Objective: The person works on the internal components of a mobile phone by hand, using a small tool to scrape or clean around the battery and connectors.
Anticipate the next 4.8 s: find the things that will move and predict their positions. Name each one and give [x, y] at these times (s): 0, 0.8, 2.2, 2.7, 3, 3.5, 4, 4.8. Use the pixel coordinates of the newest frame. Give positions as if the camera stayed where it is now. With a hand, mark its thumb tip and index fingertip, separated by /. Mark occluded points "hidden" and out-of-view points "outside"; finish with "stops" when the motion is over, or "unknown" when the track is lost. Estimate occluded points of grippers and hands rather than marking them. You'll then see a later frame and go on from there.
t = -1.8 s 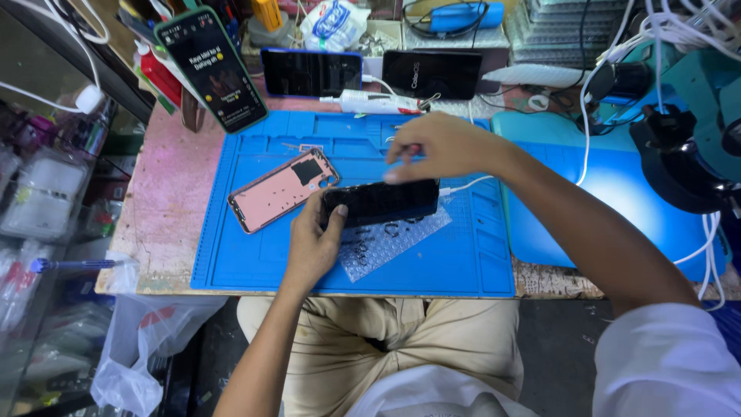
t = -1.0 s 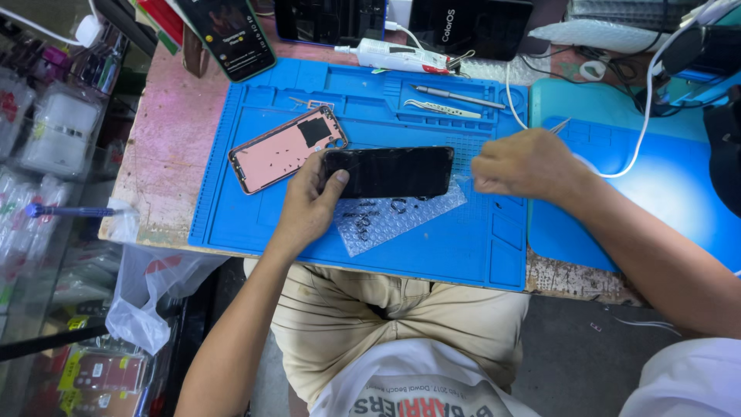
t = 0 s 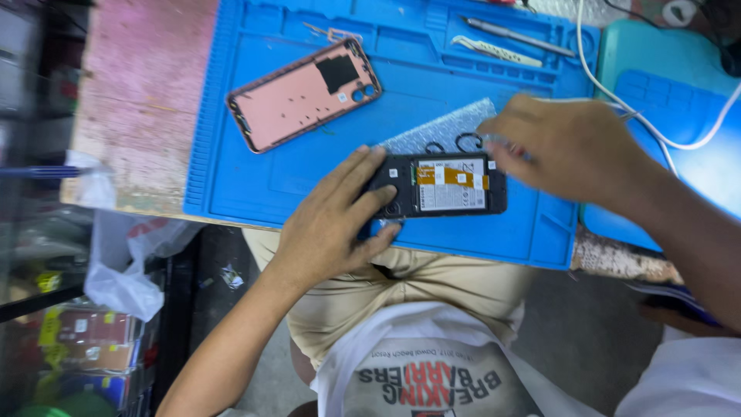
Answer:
black smartphone with exposed battery: [434, 185] [428, 174] [439, 173] [422, 121] [420, 113] [421, 113] [418, 116] [440, 154]
white charging cable: [492, 139] [530, 128] [562, 159] hidden hidden hidden [510, 134] [510, 134]
small red-capped screwdriver: [619, 116] [649, 126] [649, 135] [521, 107] [515, 85] [517, 87] [535, 80] [463, 36]
left hand: [392, 233]/[385, 194] [390, 215]/[376, 175] [401, 212]/[393, 166] [375, 142]/[366, 110] [368, 135]/[362, 102] [366, 131]/[360, 87] [367, 133]/[358, 89] [433, 214]/[421, 153]
right hand: [495, 150]/[492, 137] [530, 151]/[532, 138] [536, 176]/[537, 154] [494, 118]/[493, 92] [480, 104]/[477, 71] [483, 102]/[471, 67] [501, 92]/[483, 74] [445, 14]/outside

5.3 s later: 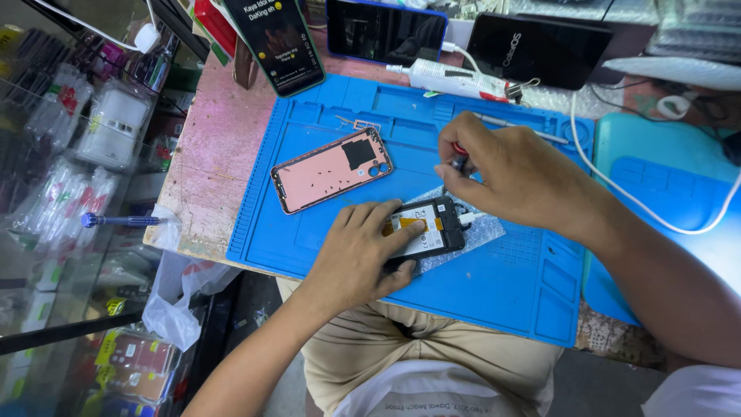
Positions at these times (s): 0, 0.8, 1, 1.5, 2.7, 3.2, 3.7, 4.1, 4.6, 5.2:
small red-capped screwdriver: [460, 162] [446, 177] hidden hidden hidden hidden hidden [449, 174] [463, 163] [477, 163]
left hand: [409, 267]/[420, 225] [407, 261]/[415, 222] [409, 262]/[417, 221] [437, 203]/[437, 175] [447, 196]/[447, 177] unknown
right hand: [443, 174]/[454, 146] [432, 184]/[445, 165] [436, 187]/[434, 163] [421, 174]/[411, 150] [441, 190]/[425, 164] unknown

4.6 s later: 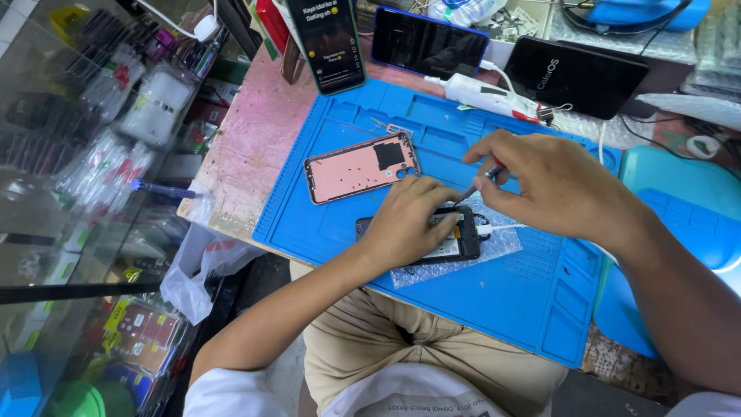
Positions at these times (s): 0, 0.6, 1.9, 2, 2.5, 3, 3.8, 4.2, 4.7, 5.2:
small red-capped screwdriver: [480, 183] [494, 185] [488, 195] [483, 199] [480, 197] hidden hidden [473, 197] [483, 199] [492, 199]
left hand: [454, 222]/[455, 199] [388, 193]/[388, 173] [471, 248]/[476, 199] [484, 226]/[483, 199] [482, 214]/[480, 204] [467, 209]/[460, 199] [473, 215]/[472, 200] [476, 217]/[470, 198] [447, 195]/[457, 174] [450, 227]/[456, 205]
right hand: [483, 189]/[475, 161] [488, 194]/[500, 178] [477, 186]/[486, 174] [474, 180]/[483, 170] [480, 184]/[461, 159] [467, 198]/[458, 172] [473, 197]/[466, 174] [467, 198]/[461, 169] [471, 202]/[460, 171] [488, 203]/[498, 193]

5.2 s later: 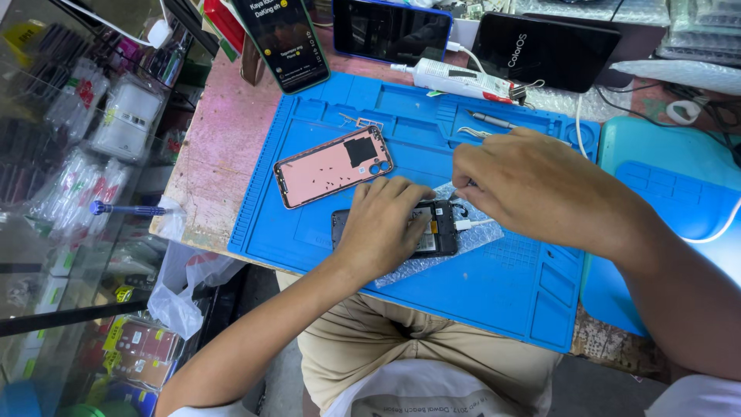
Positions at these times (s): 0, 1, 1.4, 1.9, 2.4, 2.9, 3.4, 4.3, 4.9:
left hand: [428, 220]/[431, 197] [419, 260]/[422, 220] [418, 259]/[420, 219] [418, 260]/[421, 217] [421, 253]/[427, 205] [430, 224]/[438, 210] [441, 224]/[436, 197] [442, 219]/[440, 201] [449, 239]/[432, 205]
right hand: [459, 194]/[469, 183] [451, 210]/[457, 194] [439, 201]/[434, 183] [449, 219]/[448, 206] [437, 204]/[446, 187] [430, 209]/[447, 194] [444, 210]/[443, 189] [447, 216]/[426, 172] [442, 212]/[425, 180]

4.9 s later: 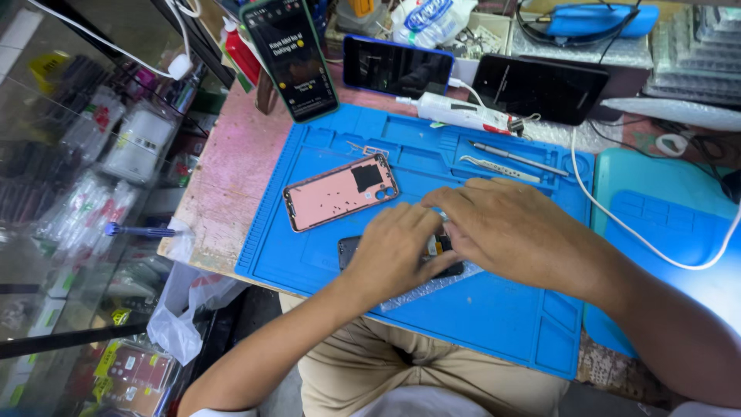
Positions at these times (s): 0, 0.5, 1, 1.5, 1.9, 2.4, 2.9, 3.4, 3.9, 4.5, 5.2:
small red-capped screwdriver: hidden hidden [451, 214] [469, 197] [469, 216] [468, 216] hidden hidden hidden hidden hidden
left hand: [453, 260]/[438, 227] [436, 279]/[428, 217] [438, 278]/[431, 215] [387, 216]/[382, 208] [419, 275]/[428, 238] [428, 279]/[439, 246] [435, 269]/[440, 228] [451, 243]/[447, 222] [453, 245]/[452, 223] [455, 243]/[454, 226] [459, 244]/[443, 227]
right hand: [449, 235]/[432, 203] [444, 232]/[431, 205] [449, 230]/[448, 207] [456, 211]/[467, 195] [460, 219]/[478, 208] [456, 221]/[474, 210] [453, 220]/[466, 212] [455, 235]/[433, 185] [452, 222]/[448, 203] [439, 223]/[429, 196] [442, 221]/[431, 191]

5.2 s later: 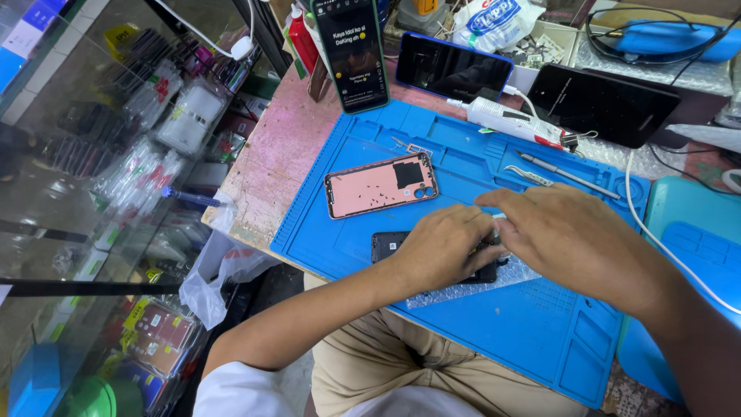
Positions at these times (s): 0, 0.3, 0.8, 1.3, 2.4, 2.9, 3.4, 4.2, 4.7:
black smartphone with exposed battery: [435, 257] [435, 257] [435, 257] [435, 257] [446, 245] [448, 246] [448, 246] [438, 249] [438, 249]
left hand: [501, 255]/[486, 236] [489, 268]/[481, 235] [488, 271]/[482, 236] [484, 252]/[478, 238] [442, 279]/[450, 239] [443, 281]/[449, 242] [440, 282]/[449, 241] [494, 262]/[492, 252] [489, 251]/[491, 229]
right hand: [490, 228]/[481, 197] [495, 227]/[486, 197] [502, 234]/[496, 203] [511, 234]/[528, 219] [491, 239]/[508, 225] [496, 237]/[511, 227] [483, 242]/[502, 232] [478, 245]/[469, 221] [489, 245]/[473, 222]

